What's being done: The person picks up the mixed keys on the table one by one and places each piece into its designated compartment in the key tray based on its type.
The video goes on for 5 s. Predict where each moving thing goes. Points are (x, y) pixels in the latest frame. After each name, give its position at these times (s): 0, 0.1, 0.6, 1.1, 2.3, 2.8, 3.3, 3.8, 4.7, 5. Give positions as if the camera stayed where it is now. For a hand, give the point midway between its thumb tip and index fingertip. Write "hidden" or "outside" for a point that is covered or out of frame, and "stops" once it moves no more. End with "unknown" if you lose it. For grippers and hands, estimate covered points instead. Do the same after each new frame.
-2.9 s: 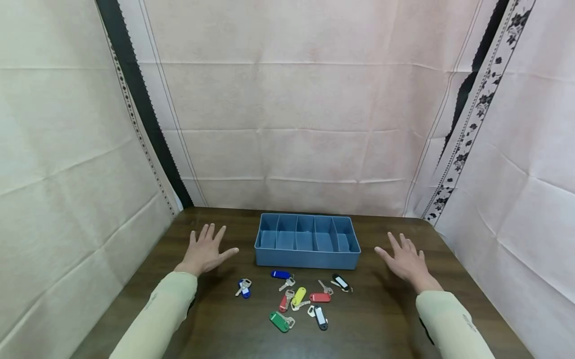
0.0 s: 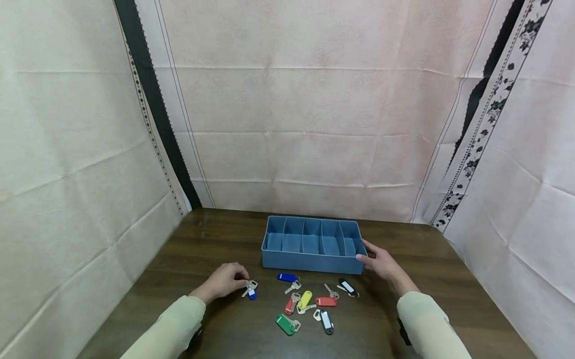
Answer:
key with blue tag: (251, 290) (251, 290) (251, 290) (246, 278) (265, 226) (275, 223) (274, 244) stops
left hand: (247, 283) (247, 283) (247, 282) (248, 266) (261, 218) (272, 214) (267, 209) (259, 229) (292, 277) (296, 279)

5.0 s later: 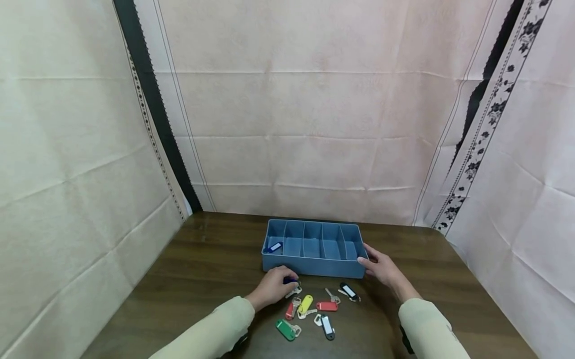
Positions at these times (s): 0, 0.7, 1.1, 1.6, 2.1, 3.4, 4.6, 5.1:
key with blue tag: (292, 284) (291, 286) (291, 288) (289, 291) (289, 285) (277, 255) (274, 225) (278, 248)
left hand: (297, 283) (292, 284) (290, 285) (289, 283) (289, 279) (277, 244) (271, 212) (269, 214)

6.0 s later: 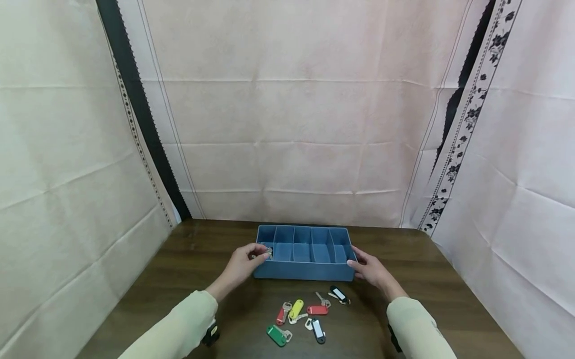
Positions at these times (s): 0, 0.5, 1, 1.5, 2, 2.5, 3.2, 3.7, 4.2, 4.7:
key with green tag: (279, 335) (279, 335) (279, 335) (279, 335) (282, 337) (282, 338) (282, 337) (281, 329) (281, 315) (281, 293)
left hand: (266, 253) (276, 283) (281, 305) (282, 326) (282, 337) (282, 340) (280, 340) (279, 326) (279, 306) (280, 284)

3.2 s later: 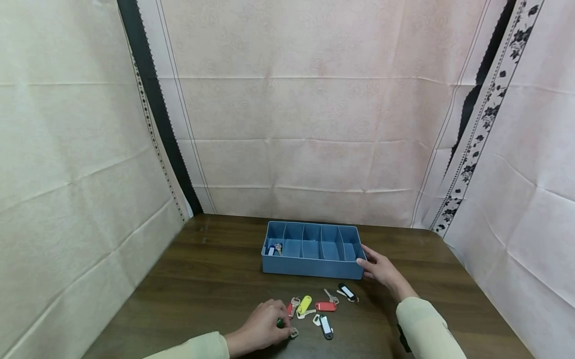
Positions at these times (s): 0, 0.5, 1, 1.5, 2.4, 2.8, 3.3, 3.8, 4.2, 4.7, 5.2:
key with green tag: (290, 331) (289, 323) (289, 310) (290, 289) (289, 241) (289, 227) (291, 224) (291, 252) stops
left hand: (288, 334) (288, 320) (288, 301) (289, 280) (287, 232) (288, 218) (291, 214) (289, 215) (289, 216) (293, 220) (294, 226)

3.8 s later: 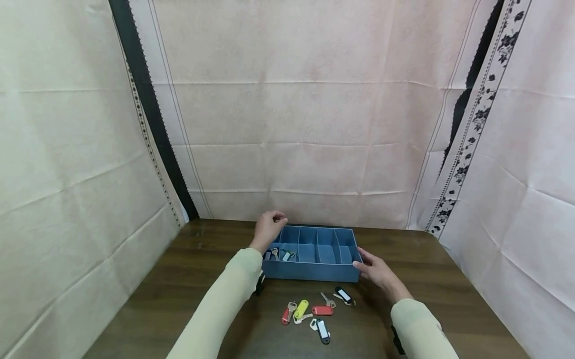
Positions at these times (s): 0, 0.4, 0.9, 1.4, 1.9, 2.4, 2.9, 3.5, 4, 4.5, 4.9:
left hand: (285, 219) (285, 219) (288, 223) (290, 229) (291, 244) (292, 265) (294, 285) (295, 302) (296, 306) (297, 309) (296, 312)

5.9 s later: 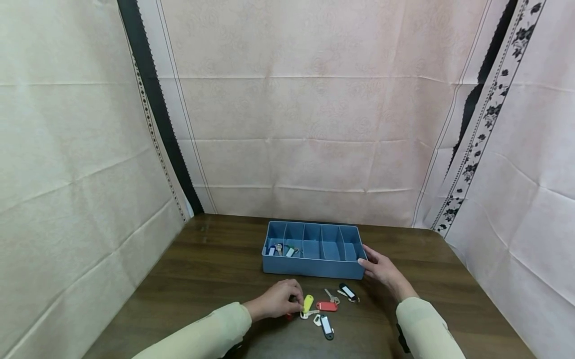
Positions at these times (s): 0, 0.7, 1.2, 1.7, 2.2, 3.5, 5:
key with yellow tag: (307, 305) (308, 300) (304, 295) (304, 289) (305, 283) (315, 237) (311, 255)
left hand: (301, 310) (304, 295) (303, 287) (303, 280) (305, 272) (314, 228) (295, 219)

